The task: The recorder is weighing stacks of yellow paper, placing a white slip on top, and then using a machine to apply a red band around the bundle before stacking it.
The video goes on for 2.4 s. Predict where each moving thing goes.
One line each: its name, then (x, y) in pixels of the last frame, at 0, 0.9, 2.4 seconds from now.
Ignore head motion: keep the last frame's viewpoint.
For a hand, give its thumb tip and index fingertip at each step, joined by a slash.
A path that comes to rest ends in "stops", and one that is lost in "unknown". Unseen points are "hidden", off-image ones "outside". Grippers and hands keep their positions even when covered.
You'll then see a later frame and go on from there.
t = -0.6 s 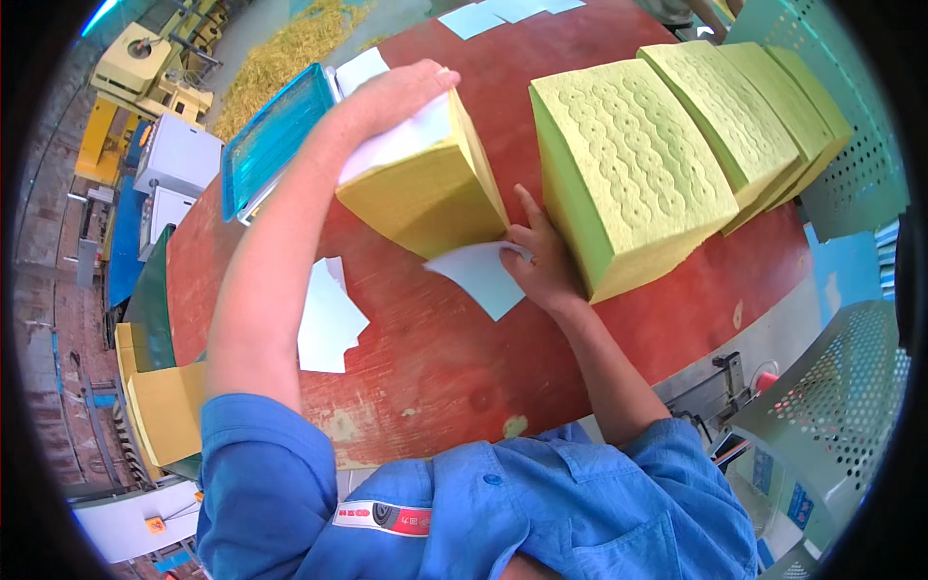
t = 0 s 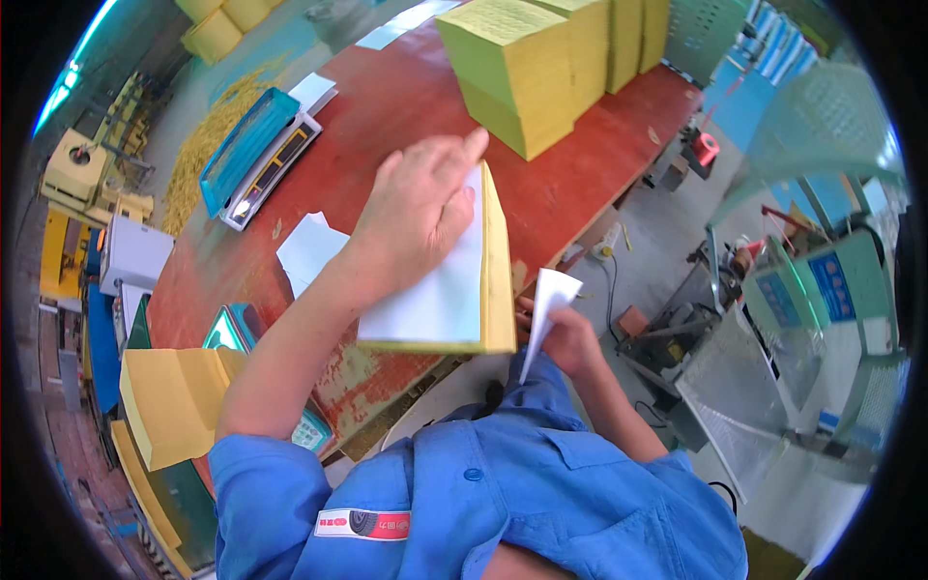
yellow paper stack with white cover slip: (439, 268) (712, 381) (751, 420)
white paper slip: (548, 309) (761, 434) hidden
left hand: (470, 191)/(473, 136) (683, 350)/(687, 337) (742, 371)/(733, 371)
right hand: (549, 312)/(530, 295) (769, 436)/(766, 419) (776, 451)/(768, 437)

